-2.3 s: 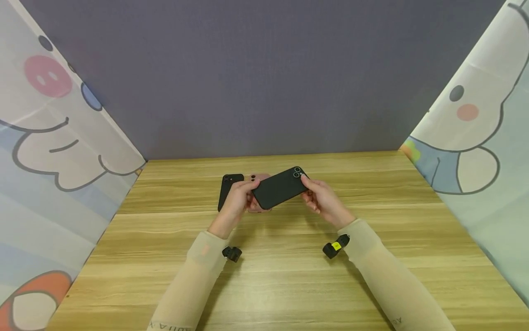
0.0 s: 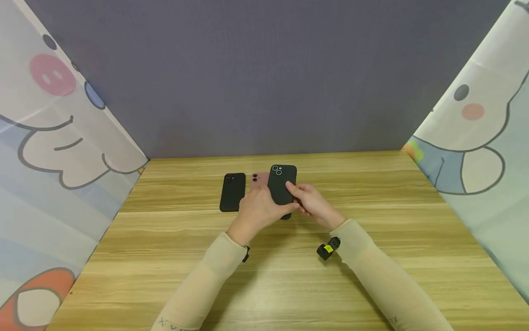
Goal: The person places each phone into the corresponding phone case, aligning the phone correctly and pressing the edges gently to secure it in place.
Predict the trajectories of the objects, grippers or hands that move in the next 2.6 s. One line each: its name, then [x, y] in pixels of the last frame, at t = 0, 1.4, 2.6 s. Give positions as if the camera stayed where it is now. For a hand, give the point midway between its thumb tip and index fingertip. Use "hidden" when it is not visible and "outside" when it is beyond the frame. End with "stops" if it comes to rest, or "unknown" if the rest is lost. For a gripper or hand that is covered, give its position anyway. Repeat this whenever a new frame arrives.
phone in a black case with silver camera rings: [281, 190] [236, 189] [206, 191]
left hand: [285, 210] [236, 204] [205, 206]
right hand: [289, 194] [296, 192] [301, 190]

